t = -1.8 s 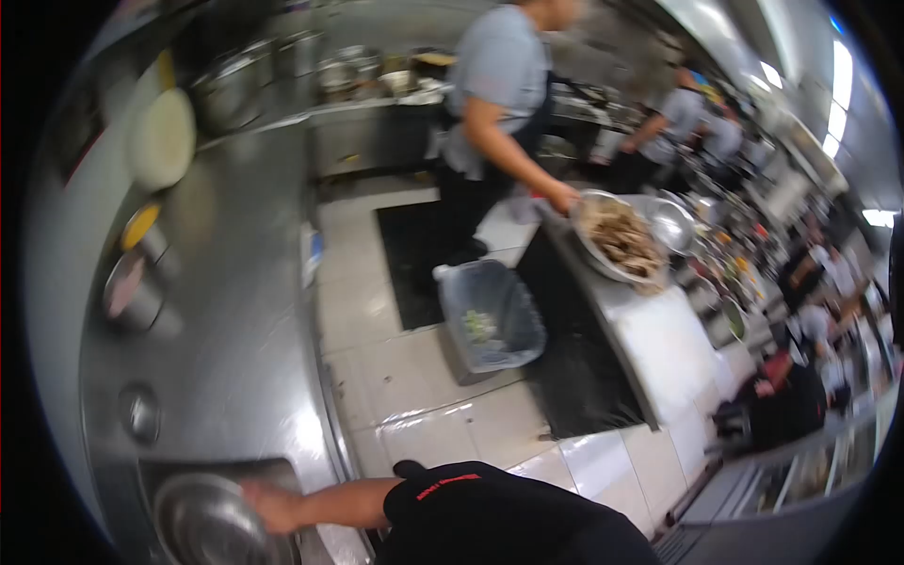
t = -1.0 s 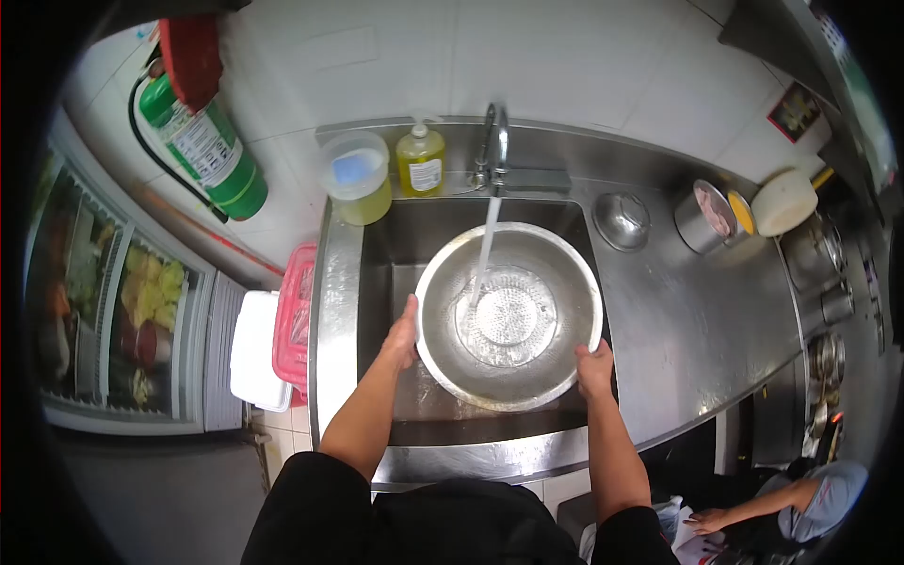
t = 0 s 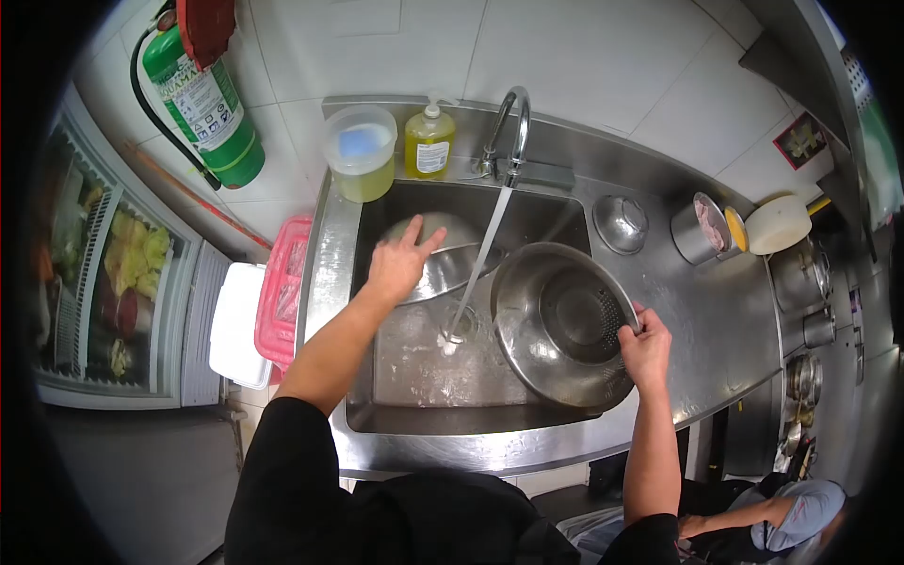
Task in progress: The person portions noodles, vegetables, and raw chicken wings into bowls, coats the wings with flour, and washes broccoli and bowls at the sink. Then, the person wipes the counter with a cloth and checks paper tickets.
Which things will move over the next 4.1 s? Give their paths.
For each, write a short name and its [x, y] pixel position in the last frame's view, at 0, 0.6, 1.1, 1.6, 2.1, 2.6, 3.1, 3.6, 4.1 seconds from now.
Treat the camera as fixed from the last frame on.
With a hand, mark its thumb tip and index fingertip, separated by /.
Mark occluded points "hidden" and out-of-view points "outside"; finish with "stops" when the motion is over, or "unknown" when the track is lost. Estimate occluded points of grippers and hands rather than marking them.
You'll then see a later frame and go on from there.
large perforated steel colander: [568, 325] [524, 323] [479, 324] [549, 307] [542, 422] [625, 429] [666, 485] [637, 481] [696, 419]
large steel mixing bowl: [435, 257] [432, 265] [478, 334] [553, 302] [538, 383] [652, 384] hidden hidden hidden
left hand: [412, 257]/[439, 228] [393, 278]/[395, 257] [395, 305]/[411, 309] [463, 304]/[470, 305] [488, 170]/[482, 165] [474, 288]/[474, 273] [549, 348]/[549, 334] [631, 366]/[634, 346] [641, 377]/[640, 340]
right hand: [627, 330]/[631, 318] [605, 314]/[610, 313] [546, 341]/[552, 333] [597, 327]/[607, 311] [574, 398]/[579, 392] [689, 427]/[700, 428] [646, 548]/[642, 545] [620, 522]/[613, 522] [686, 439]/[679, 441]

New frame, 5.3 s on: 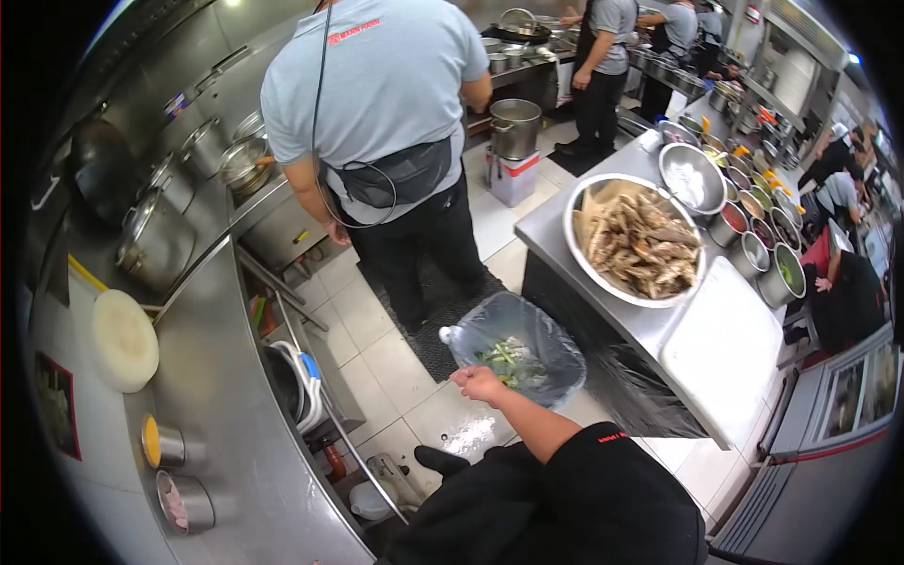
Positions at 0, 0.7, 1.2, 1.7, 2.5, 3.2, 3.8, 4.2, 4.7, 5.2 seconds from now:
small steel bowl: outside outside outside outside outside [501, 513] [707, 323] [757, 222] [821, 204] [802, 178]

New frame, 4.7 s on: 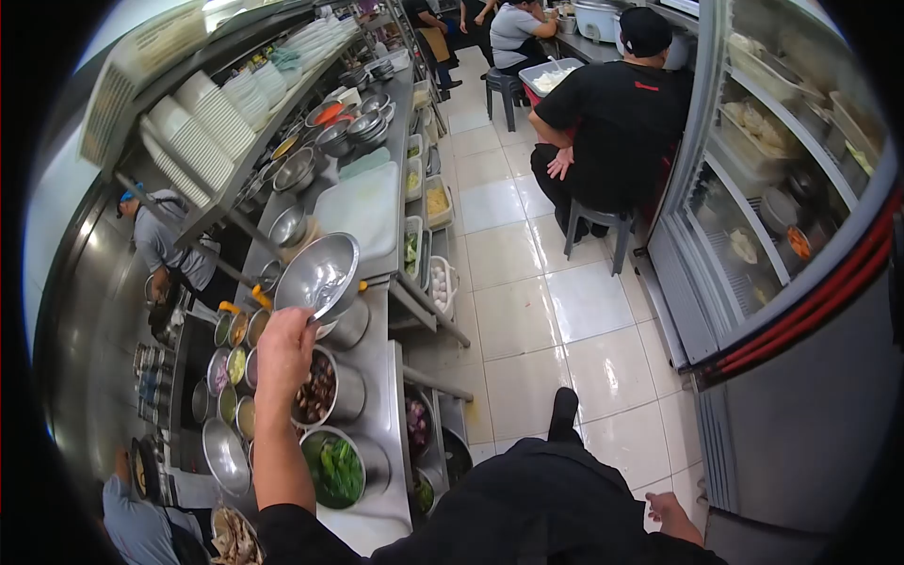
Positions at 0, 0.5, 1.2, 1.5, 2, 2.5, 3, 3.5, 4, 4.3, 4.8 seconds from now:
small steel bowl: [316, 280] [323, 223] [313, 120] [322, 122] [336, 127] stops
left hand: [313, 326]/[308, 315] [328, 215]/[324, 211] [328, 110]/[324, 108] [384, 80]/[378, 76] [418, 100]/[415, 105] [440, 109]/[437, 114] [443, 111]/[439, 115] [446, 146]/[440, 153] [443, 139]/[439, 147] [428, 95]/[426, 100] [384, 77]/[384, 79]
right hand: [646, 493]/[649, 505] [619, 279]/[621, 288] [542, 190]/[546, 198] [507, 136]/[510, 142] [485, 97]/[485, 103] [503, 109]/[505, 116] [513, 114]/[513, 120] [516, 120]/[518, 128] [491, 114]/[493, 120] [437, 77]/[439, 82] [398, 81]/[400, 85]

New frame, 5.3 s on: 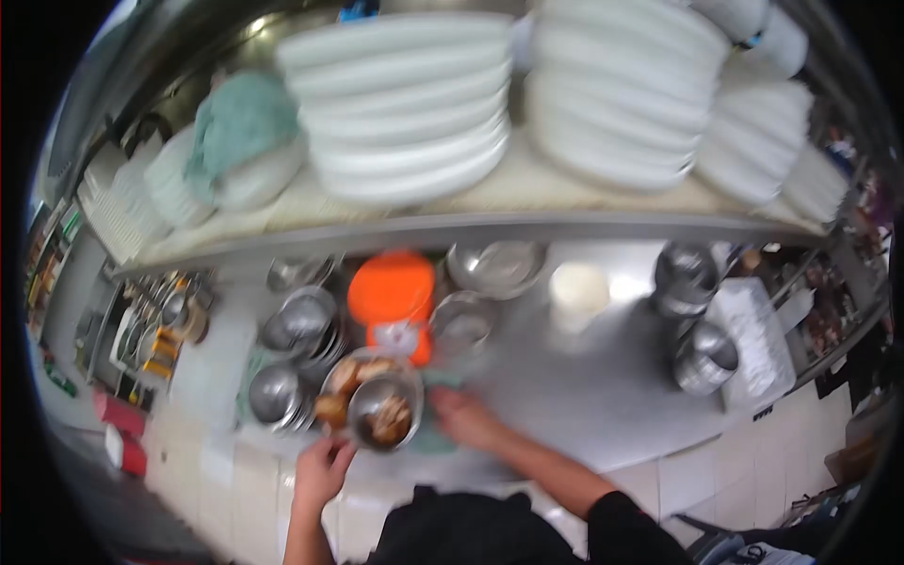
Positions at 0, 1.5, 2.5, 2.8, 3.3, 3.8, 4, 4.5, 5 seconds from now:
green wiping cloth: [439, 410] [624, 415] [468, 436] stops
white paper order ticket: [732, 14] [732, 14] [732, 14] [732, 14] [733, 0] [710, 23] [683, 74] [505, 438] [693, 402]
left hand: [352, 448]/[347, 444] [404, 503]/[396, 490] unknown
right hand: [444, 422]/[438, 400] [583, 432]/[615, 406] unknown

